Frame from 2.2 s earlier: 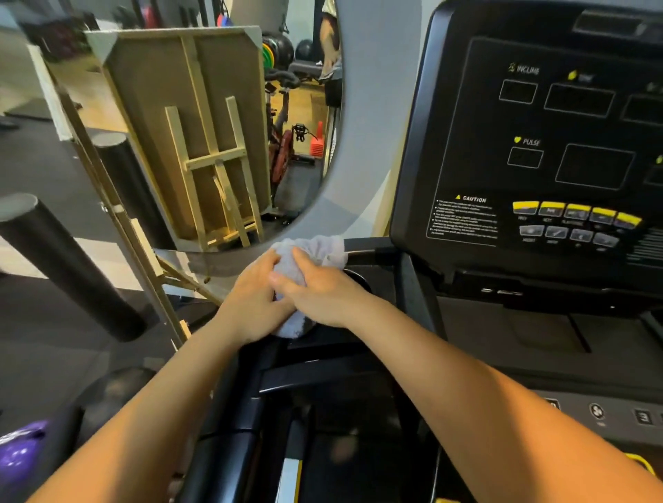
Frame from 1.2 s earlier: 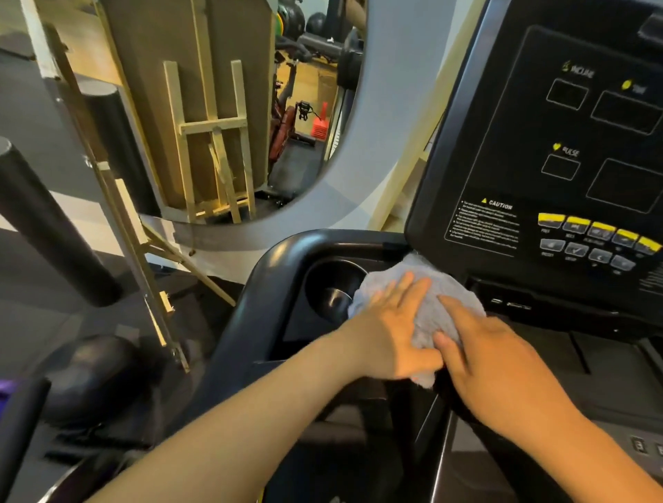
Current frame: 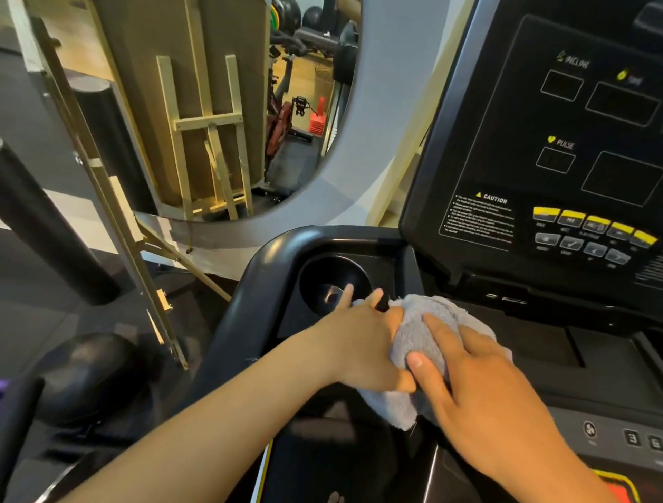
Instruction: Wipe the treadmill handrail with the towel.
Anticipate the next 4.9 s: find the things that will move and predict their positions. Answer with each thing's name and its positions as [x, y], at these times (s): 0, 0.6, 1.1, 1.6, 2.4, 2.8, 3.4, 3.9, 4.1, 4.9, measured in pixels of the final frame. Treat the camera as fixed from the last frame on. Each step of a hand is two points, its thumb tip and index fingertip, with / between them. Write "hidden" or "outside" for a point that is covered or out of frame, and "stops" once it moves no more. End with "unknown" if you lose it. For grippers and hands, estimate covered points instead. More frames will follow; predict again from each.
light blue towel: [427, 347] [411, 325] [404, 301] [386, 295] [391, 310] [341, 344] [373, 351] [361, 346] [299, 346] [326, 266]
left hand: [417, 379]/[408, 317] [413, 364]/[397, 340] [422, 298]/[390, 285] [379, 300]/[359, 261] [387, 322]/[367, 324] [342, 395]/[317, 338] [372, 413]/[360, 342] [369, 391]/[355, 345] [308, 396]/[300, 336] [321, 304]/[322, 257]
right hand: [416, 348]/[419, 294] [418, 339]/[419, 294] [409, 276]/[412, 256] [377, 293]/[386, 273] [391, 303]/[388, 300] [333, 321]/[309, 302] [385, 389]/[360, 318] [377, 364]/[354, 291] [307, 367]/[286, 291] [362, 285]/[347, 251]

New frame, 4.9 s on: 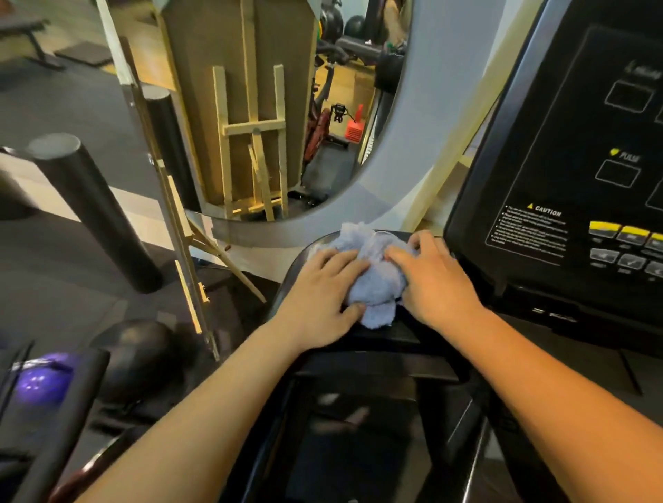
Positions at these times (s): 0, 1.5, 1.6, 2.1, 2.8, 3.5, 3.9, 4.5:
light blue towel: [368, 270] [371, 284] [370, 287] [368, 298] [370, 291] [370, 296] [369, 297] [370, 291]
left hand: [361, 306]/[365, 261] [323, 250]/[329, 243] [326, 252]/[331, 248] [323, 261]/[334, 244] [320, 261]/[333, 245] [322, 262]/[334, 241] [321, 262]/[331, 237] [321, 262]/[333, 246]
right hand: [402, 291]/[388, 257] [368, 287]/[383, 274] [378, 281]/[363, 249] [376, 307]/[353, 278] [386, 304]/[350, 304] [378, 312]/[380, 304] [366, 310]/[374, 286] [352, 295]/[368, 315]

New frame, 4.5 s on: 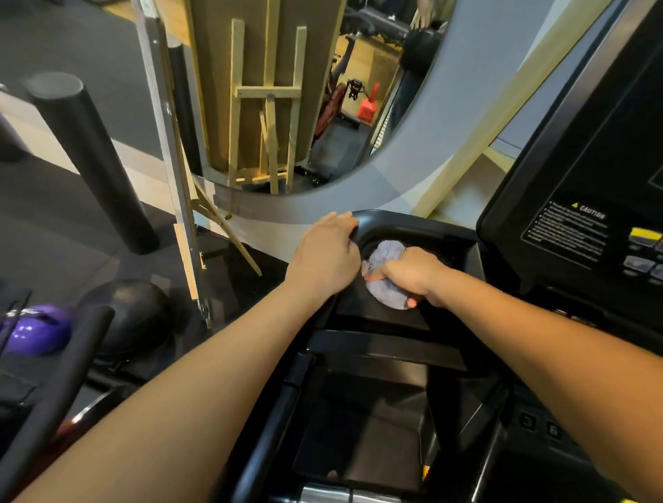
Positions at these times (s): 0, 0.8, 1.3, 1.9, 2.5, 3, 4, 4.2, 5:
light blue towel: [391, 274] [427, 269] [376, 271] [366, 295] [363, 295] [353, 306] [391, 292] [429, 263] [372, 264]
left hand: [344, 240]/[356, 225] [393, 251]/[409, 263] [338, 258]/[330, 246] [310, 255]/[307, 246] [347, 304]/[362, 245] [324, 297]/[344, 307] [371, 374]/[345, 252] [366, 367]/[359, 275] [257, 222]/[263, 203]
right hand: [372, 277]/[387, 298] [462, 260]/[406, 252] [434, 286]/[428, 241] [441, 313]/[419, 282] [423, 310]/[409, 274] [396, 301]/[406, 307] [455, 241]/[434, 247] [512, 230]/[489, 218] [477, 301]/[471, 285]

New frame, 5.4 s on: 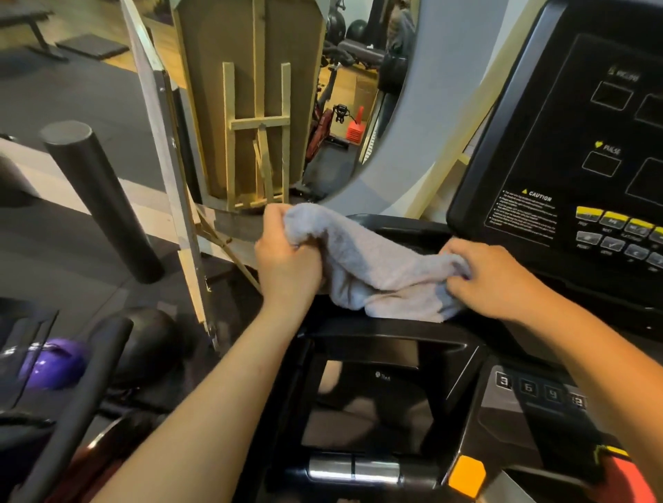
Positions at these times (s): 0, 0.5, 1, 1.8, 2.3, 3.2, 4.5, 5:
light blue towel: [375, 265] [348, 261] [370, 268] [343, 260] [362, 271] [342, 264] [330, 268] [375, 296]
left hand: [306, 230]/[302, 219] [326, 231]/[323, 226] [331, 235]/[327, 226] [330, 236]/[329, 239] [338, 255]/[340, 250] [333, 250]/[331, 247] [311, 259]/[309, 246] [329, 302]/[340, 285]
right hand: [445, 281]/[437, 274] [370, 310]/[391, 314] [413, 309]/[425, 299] [330, 308]/[363, 270] [375, 313]/[399, 293] [361, 302]/[367, 279] [340, 311]/[333, 283] [422, 313]/[411, 296]

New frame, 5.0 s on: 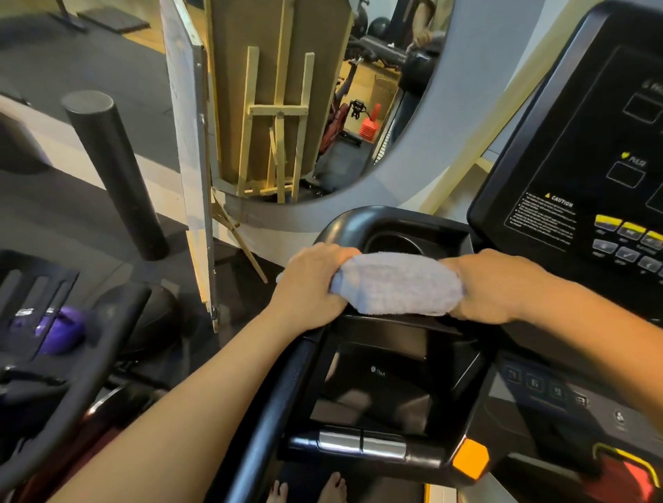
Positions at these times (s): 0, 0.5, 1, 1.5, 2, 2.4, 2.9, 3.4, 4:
light blue towel: [394, 283] [352, 307] [380, 318] [355, 340] [447, 427] [330, 470] [383, 439] [372, 422] [372, 408]
left hand: [349, 284]/[360, 270] [331, 273]/[332, 252] [404, 371]/[400, 293] [363, 377]/[335, 325] [472, 482]/[444, 466] outside/[347, 482] [431, 484]/[411, 438] [391, 460]/[375, 422] [391, 454]/[375, 421]
right hand: [438, 303]/[427, 287] [366, 339]/[362, 297] [402, 358]/[399, 329] [403, 364]/[403, 349] [464, 447]/[464, 420] [343, 482]/[316, 433] [403, 430]/[383, 410] [388, 439]/[387, 431] [409, 406]/[423, 380]

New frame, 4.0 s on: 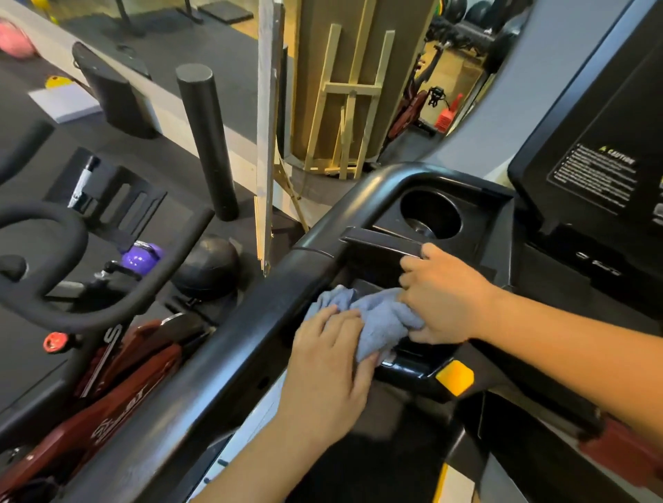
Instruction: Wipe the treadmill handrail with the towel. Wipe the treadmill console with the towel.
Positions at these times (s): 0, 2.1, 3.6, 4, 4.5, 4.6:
light blue towel: [371, 319] [474, 391] outside outside outside outside
left hand: [376, 349]/[370, 325] [484, 440]/[455, 388] outside outside outside outside
right hand: [408, 329]/[426, 312] [449, 450]/[446, 380] outside unknown

